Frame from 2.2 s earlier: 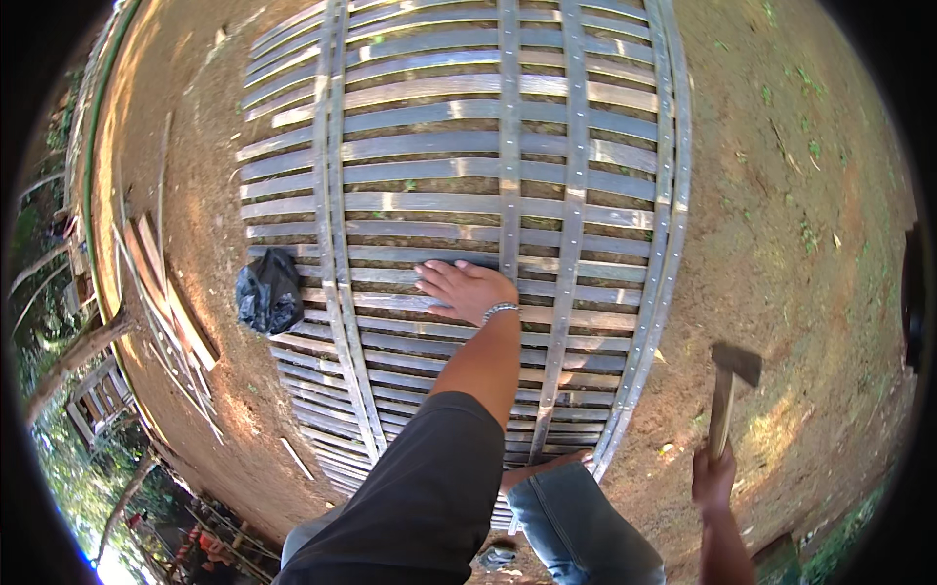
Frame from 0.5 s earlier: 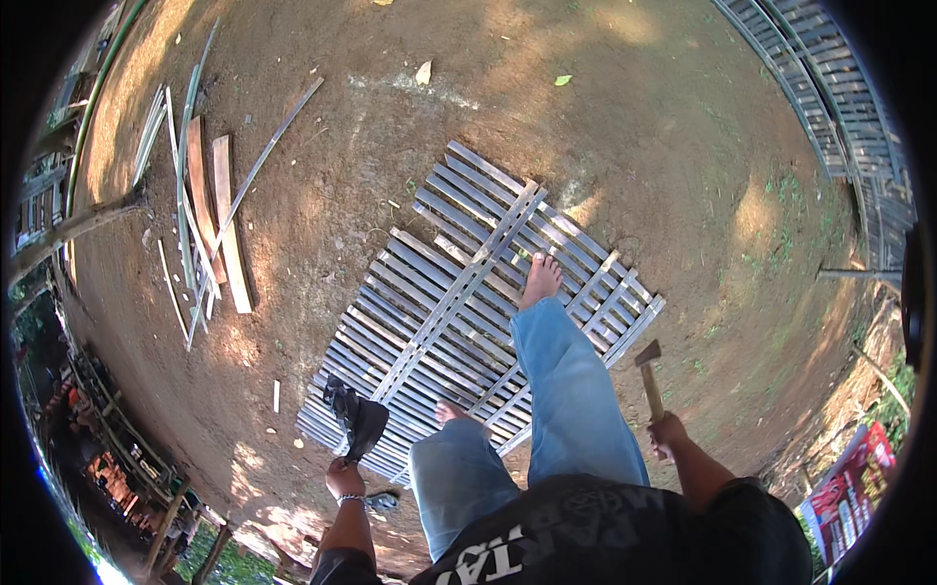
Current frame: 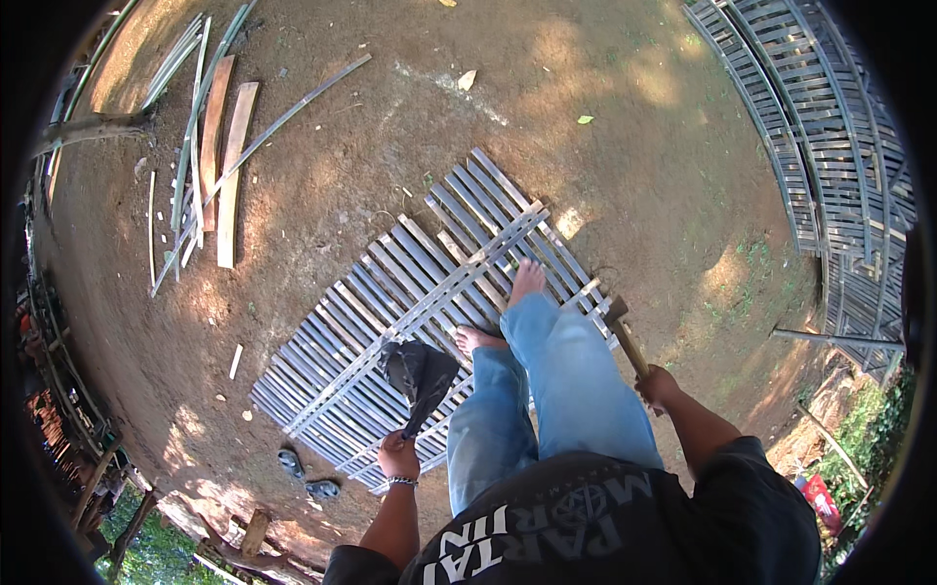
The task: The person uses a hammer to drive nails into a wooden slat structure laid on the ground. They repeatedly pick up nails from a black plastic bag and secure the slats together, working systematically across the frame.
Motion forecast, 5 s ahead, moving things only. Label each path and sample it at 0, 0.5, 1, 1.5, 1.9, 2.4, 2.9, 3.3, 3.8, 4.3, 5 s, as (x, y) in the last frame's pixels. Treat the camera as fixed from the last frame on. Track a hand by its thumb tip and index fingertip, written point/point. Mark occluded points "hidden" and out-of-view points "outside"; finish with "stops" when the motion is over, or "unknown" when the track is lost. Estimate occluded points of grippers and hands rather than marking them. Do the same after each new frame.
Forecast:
wooden-handled hatchet hammer: (627, 336) (604, 279) (652, 251) (636, 319) (622, 311) (647, 293) (610, 276) (614, 273) (602, 270) (603, 279) (607, 300)
black plastic bag: (419, 374) (381, 393) (365, 347) (408, 339) (423, 347) (438, 324) (450, 317) (449, 313) (451, 311) (441, 318) (431, 335)
left hand: (409, 438)/(401, 435) (392, 448)/(386, 448) (387, 385)/(384, 389) (437, 350)/(432, 352) (464, 328)/(465, 330) (432, 327)/(432, 325) (436, 326)/(442, 325) (435, 325)/(435, 324) (446, 313)/(442, 316) (429, 324)/(430, 322) (463, 357)/(459, 356)
right hand: (634, 386)/(638, 383) (630, 319)/(633, 316) (671, 295)/(674, 290) (652, 366)/(655, 358) (651, 356)/(654, 349) (670, 326)/(672, 321) (638, 304)/(638, 298) (640, 302)/(640, 295) (634, 302)/(633, 295) (633, 305)/(633, 298) (631, 333)/(634, 327)

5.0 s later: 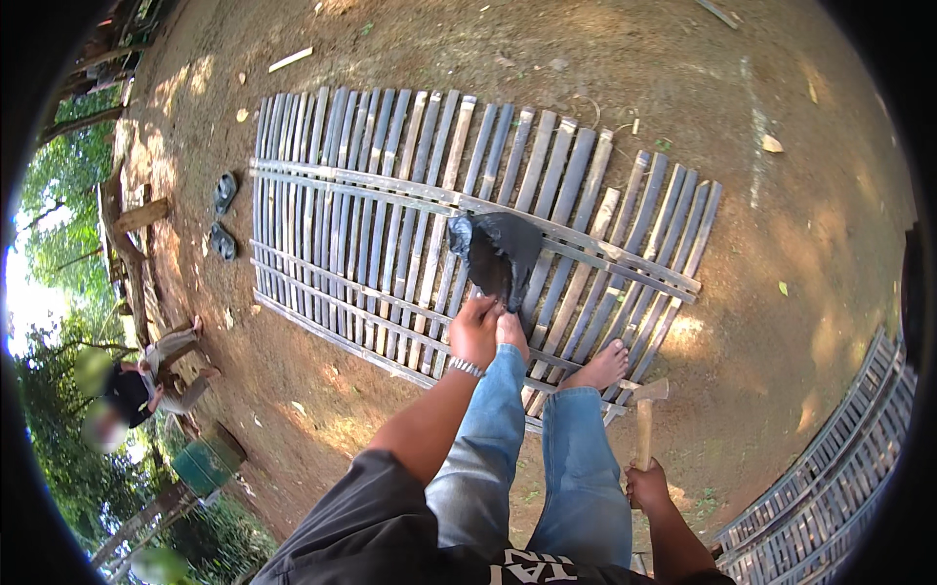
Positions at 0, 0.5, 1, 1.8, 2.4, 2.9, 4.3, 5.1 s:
wooden-handled hatchet hammer: (644, 421) (607, 534) (574, 555) (578, 562) (699, 339) (661, 319) (655, 306) (659, 305)
left hand: (497, 308)/(492, 303) (428, 553)/(428, 550) (386, 537)/(386, 531) (412, 566)/(411, 561) (645, 290)/(639, 285) (650, 280)/(647, 278) stops
right hand: (626, 469)/(632, 467) outside/(603, 574) outside outside (657, 381)/(668, 373) (625, 350)/(633, 345) (643, 346)/(656, 337) (643, 345)/(657, 336)

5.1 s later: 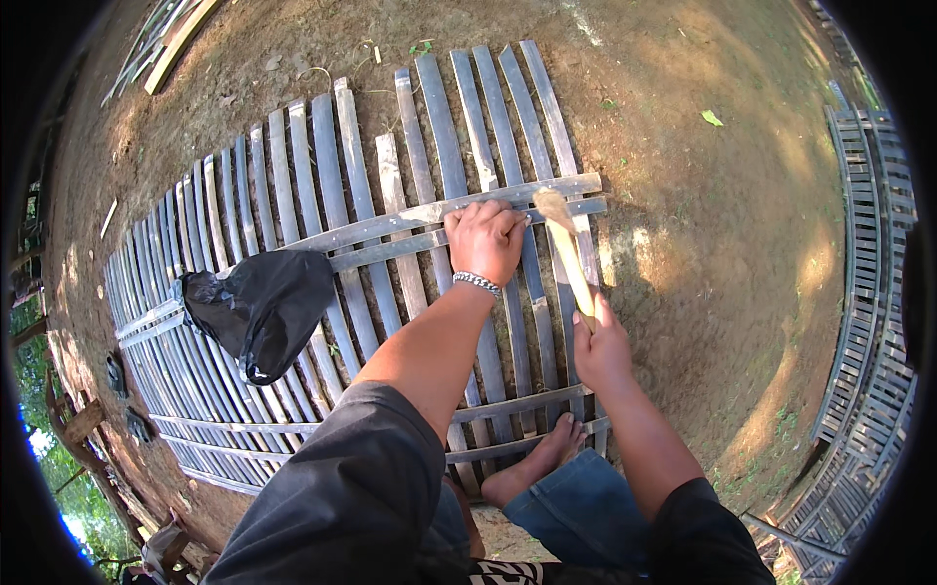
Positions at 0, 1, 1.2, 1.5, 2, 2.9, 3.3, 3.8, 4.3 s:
wooden-handled hatchet hammer: (564, 246) (570, 251) (571, 257) (609, 270) (552, 258) (634, 286) (602, 273) (591, 253) (654, 354)
left hand: (519, 219)/(516, 221) (481, 162)/(461, 131) (490, 168)/(470, 134) stops
right hand: (579, 316)/(592, 291) (576, 320)/(589, 289) (570, 321)/(584, 291) (580, 320)/(590, 292) (576, 318)/(582, 293) (578, 321)/(588, 293) (578, 320)/(586, 294) (579, 314)/(586, 290) (655, 400)/(662, 381)

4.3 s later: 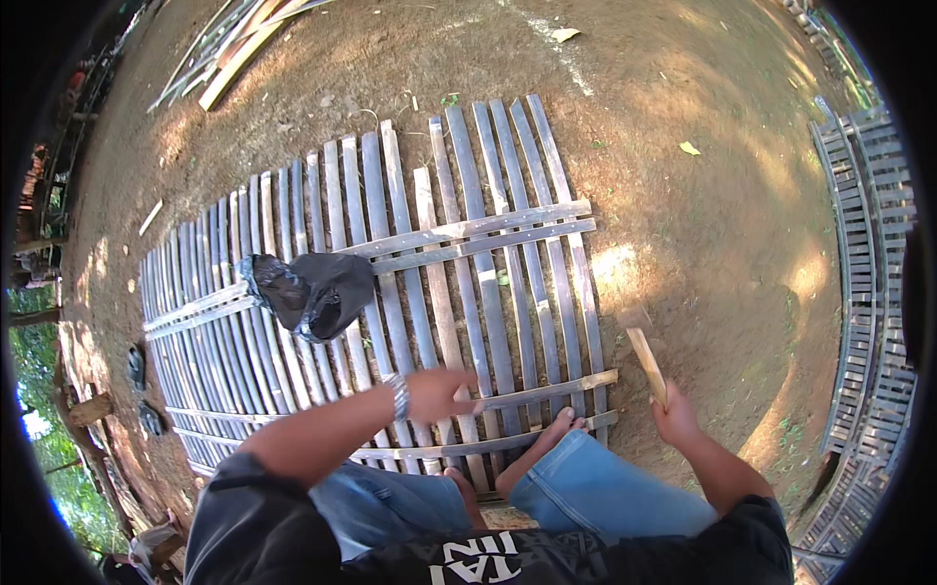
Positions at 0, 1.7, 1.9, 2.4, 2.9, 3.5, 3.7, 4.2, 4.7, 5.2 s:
wooden-handled hatchet hammer: (644, 355) (590, 346) (567, 308) (602, 310) (588, 319) (581, 315) (560, 315) (547, 267) (544, 263) (566, 268)
small metal nail: hidden hidden (534, 403) (569, 401) (576, 398) (508, 243) (506, 237) stops
left hand: (478, 394)/(476, 371) (296, 335)/(305, 340) (519, 402)/(521, 402) (563, 401)/(568, 403) (569, 409)/(571, 391) (508, 246)/(502, 248) stops
right hand: (648, 397)/(654, 380) (592, 403)/(600, 386) (559, 396)/(561, 369) (577, 395)/(582, 363) (575, 403)/(581, 373) (573, 393)/(578, 368) (559, 388)/(564, 368) (561, 323)/(573, 302) (569, 319)/(576, 293) (566, 317)/(573, 289)

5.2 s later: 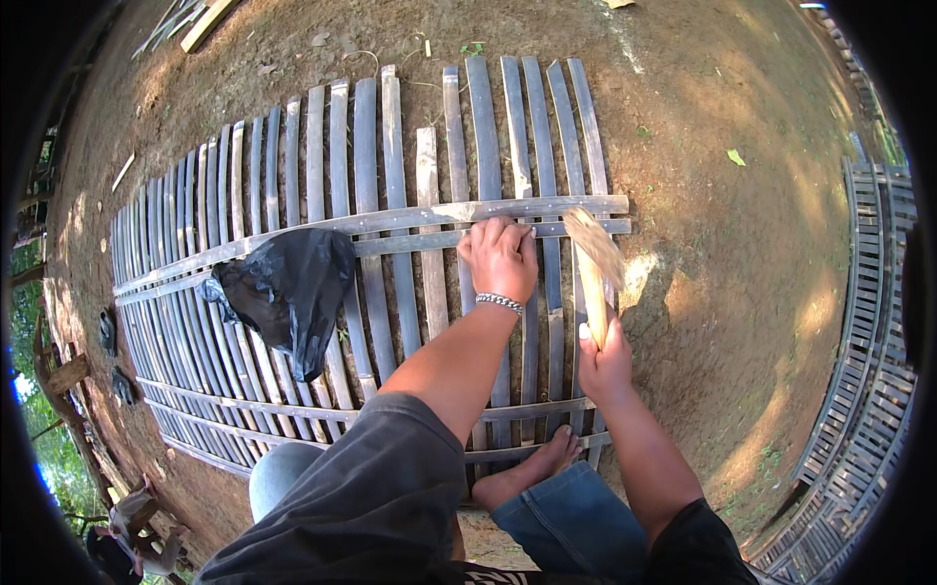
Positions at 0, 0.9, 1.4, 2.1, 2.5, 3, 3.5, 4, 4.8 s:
wooden-handled hatchet hammer: (593, 275) (583, 265) (594, 255) (576, 271) (558, 275) (590, 253) (615, 264) (645, 253) (643, 309)
left hand: (527, 235)/(526, 235) (527, 235)/(527, 233) (482, 178)/(467, 151) (486, 179)/(470, 150) (486, 175)/(471, 147) (488, 174)/(473, 146) (484, 175)/(469, 147) (487, 177)/(472, 147) (491, 260)/(486, 227)
right hand: (584, 332)/(596, 300) (581, 327)/(596, 299) (585, 329)/(599, 297) (581, 335)/(590, 307) (576, 329)/(583, 307) (585, 325)/(595, 310) (589, 329)/(598, 305) (593, 309)/(603, 296) (642, 373)/(652, 353)

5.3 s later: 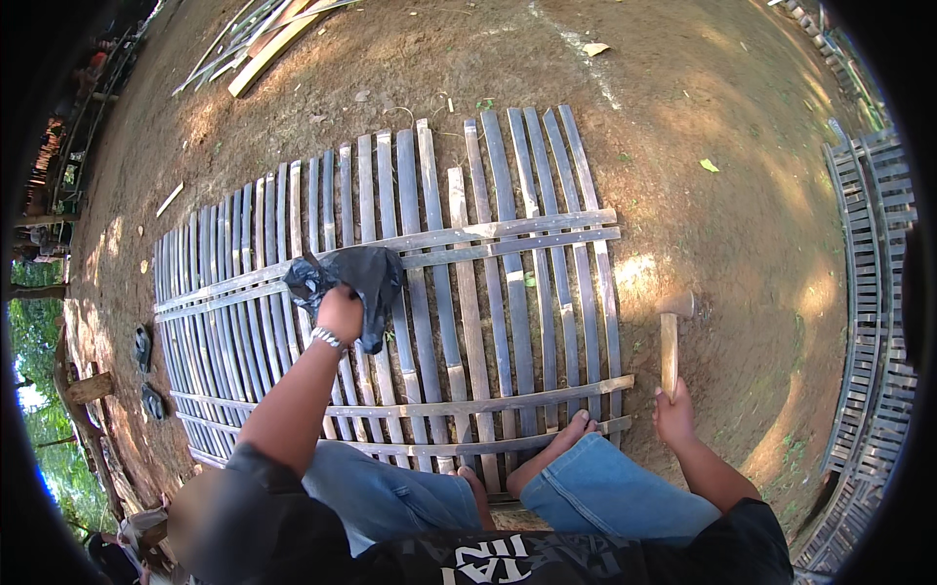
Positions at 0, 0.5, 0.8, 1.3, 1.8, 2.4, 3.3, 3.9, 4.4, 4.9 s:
wooden-handled hatchet hammer: (669, 341) (634, 357) (635, 346) (640, 352) (631, 349) (619, 333) (548, 271) (549, 273) (563, 261) (547, 272)
small metal nail: hidden hidden hidden (329, 331) (513, 333) (508, 248) stops
left hand: (350, 296)/(349, 293) (353, 294)/(353, 300) (343, 292)/(345, 294) (317, 326)/(311, 323) (507, 338)/(509, 331) (507, 252)/(503, 252) (510, 252)/(508, 253) (512, 253)/(508, 253) (510, 251)/(504, 247) (477, 210)/(461, 190)
right hand: (655, 391)/(660, 387) (639, 408)/(645, 393) (637, 402)/(641, 389) (637, 404)/(641, 398) (632, 405)/(636, 395) (617, 394)/(621, 386) (561, 324)/(573, 299) (566, 327)/(573, 304) (567, 319)/(580, 293) (568, 324)/(575, 299)

